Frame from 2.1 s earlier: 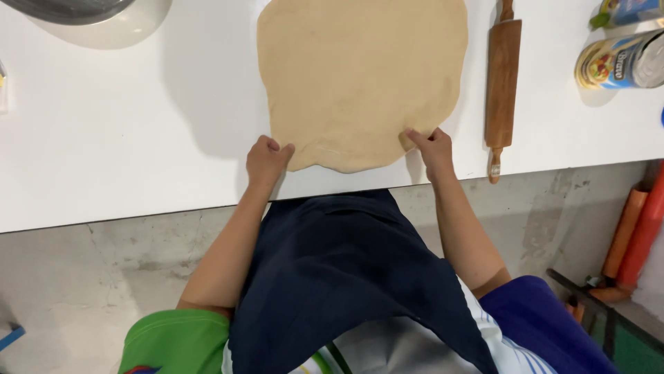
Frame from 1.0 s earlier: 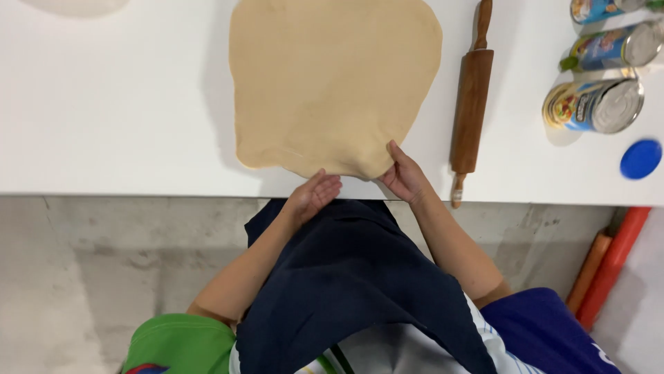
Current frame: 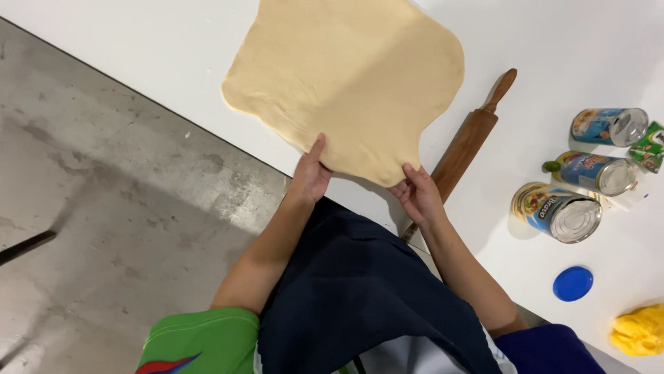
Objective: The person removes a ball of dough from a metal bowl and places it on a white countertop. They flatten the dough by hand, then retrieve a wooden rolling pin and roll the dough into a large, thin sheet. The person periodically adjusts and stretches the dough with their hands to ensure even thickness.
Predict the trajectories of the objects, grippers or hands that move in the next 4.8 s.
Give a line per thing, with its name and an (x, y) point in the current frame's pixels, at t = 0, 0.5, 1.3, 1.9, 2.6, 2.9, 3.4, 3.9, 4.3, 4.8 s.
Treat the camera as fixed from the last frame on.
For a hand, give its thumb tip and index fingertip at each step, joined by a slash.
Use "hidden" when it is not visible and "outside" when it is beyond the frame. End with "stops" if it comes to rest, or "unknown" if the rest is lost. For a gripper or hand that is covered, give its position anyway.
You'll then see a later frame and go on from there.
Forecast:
sheet of pale dough: (345, 79) (348, 76) (358, 80) (355, 73) (344, 81) (353, 90) (352, 86) (333, 74) (337, 85) (354, 70)
left hand: (316, 135)/(329, 133) (356, 158)/(365, 158) (363, 187)/(357, 193) (395, 182)/(407, 148) (389, 90)/(376, 51) (344, 50)/(339, 25) outside outside outside outside
right hand: (407, 164)/(398, 160) (418, 175)/(407, 178) (372, 193)/(375, 162) (442, 99)/(447, 107) (454, 107)/(477, 96) (443, 87)/(463, 58) (422, 77)/(440, 52) (450, 61)/(466, 46) (462, 51)/(467, 62) (503, 34)/(492, 66)

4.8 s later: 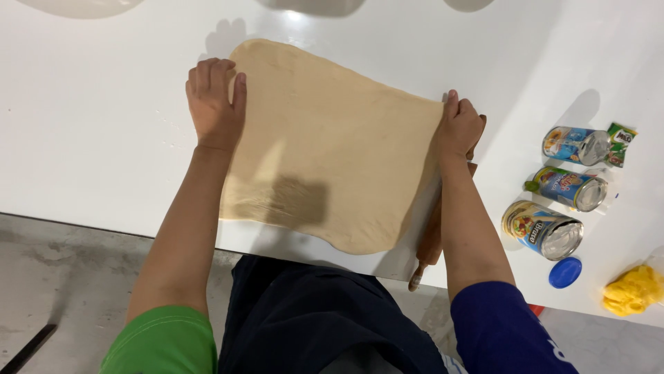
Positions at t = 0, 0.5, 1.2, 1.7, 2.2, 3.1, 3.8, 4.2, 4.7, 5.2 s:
sheet of pale dough: (326, 150) (324, 150) (325, 144) (316, 144) (318, 133) (328, 147) (333, 152) (338, 141) (351, 147) (351, 140)
left hand: (240, 75)/(232, 67) (257, 83)/(236, 47) (220, 130)/(214, 115) (267, 219)/(274, 208) (271, 198)/(278, 205) (229, 188)/(247, 188) (245, 196)/(249, 190) (221, 200)/(212, 200) (309, 218)/(312, 212) (362, 226)/(370, 212)
right hand: (453, 92)/(449, 119) (458, 118)/(460, 108) (347, 182)/(359, 150) (297, 226)/(288, 208) (298, 203)/(291, 194) (297, 245)/(293, 236) (252, 211)/(259, 190) (245, 219)/(242, 206) (365, 235)/(364, 223) (381, 237)/(382, 231)

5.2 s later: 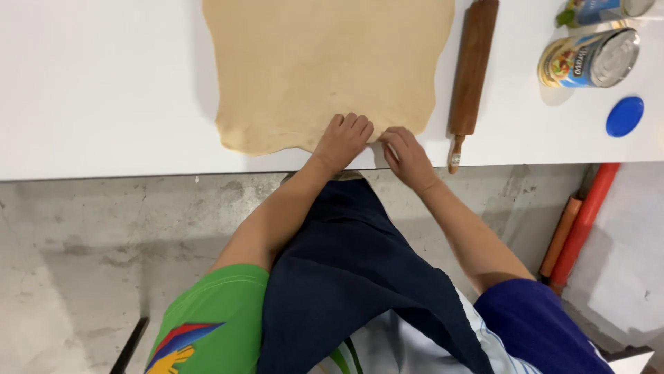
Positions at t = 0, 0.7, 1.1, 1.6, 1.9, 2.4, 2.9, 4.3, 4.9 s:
sheet of pale dough: (326, 54) (320, 59) (307, 55) (282, 69) (280, 67) (285, 68) (300, 79) (286, 81) (279, 86)
left hand: (364, 145)/(367, 126) (364, 162)/(368, 155) (369, 174)/(385, 145) (363, 134)/(360, 115) (393, 112)/(374, 72) (391, 99)/(383, 76) (435, 118)/(430, 83) (438, 122)/(434, 92) (413, 129)/(412, 111)
right hand: (386, 148)/(383, 139) (417, 121)/(406, 125) (402, 149)/(403, 159) (372, 98)/(373, 96) (403, 82)/(377, 87) (395, 83)/(380, 94) (388, 72)/(372, 84) outside outside

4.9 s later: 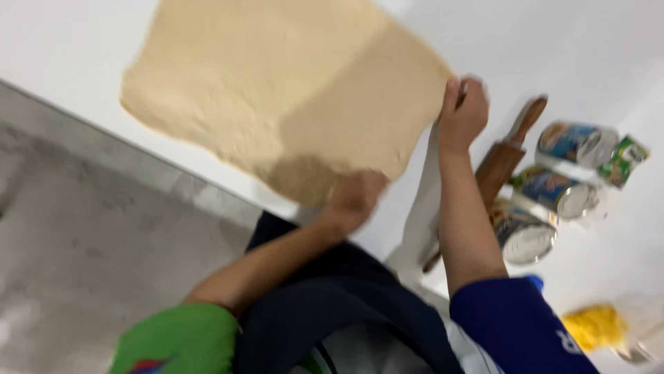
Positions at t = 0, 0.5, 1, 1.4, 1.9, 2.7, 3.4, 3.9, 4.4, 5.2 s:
sheet of pale dough: (282, 83) (297, 110) (303, 142) (305, 142) (300, 141) (295, 134) (289, 135) (273, 134) (257, 155) (257, 155)
wooden rolling pin: (485, 187) (485, 187) (485, 187) (485, 187) (485, 187) (485, 187) (485, 187) (485, 187) (485, 187) (377, 157)
left hand: (374, 196)/(381, 181) (341, 202)/(340, 194) (347, 240)/(352, 229) (318, 228)/(322, 218) (336, 240)/(341, 233) (375, 226)/(375, 195) (404, 217)/(401, 179) (216, 152)/(174, 141) (212, 124)/(178, 92) (312, 223)/(305, 197)
right hand: (454, 82)/(462, 86) (364, 196)/(355, 182) (380, 220)/(366, 211) (356, 236)/(346, 221) (354, 249)/(344, 237) (384, 190)/(388, 160) (439, 99)/(442, 87) (445, 102)/(451, 104) (425, 125)/(449, 105) (368, 168)/(423, 151)

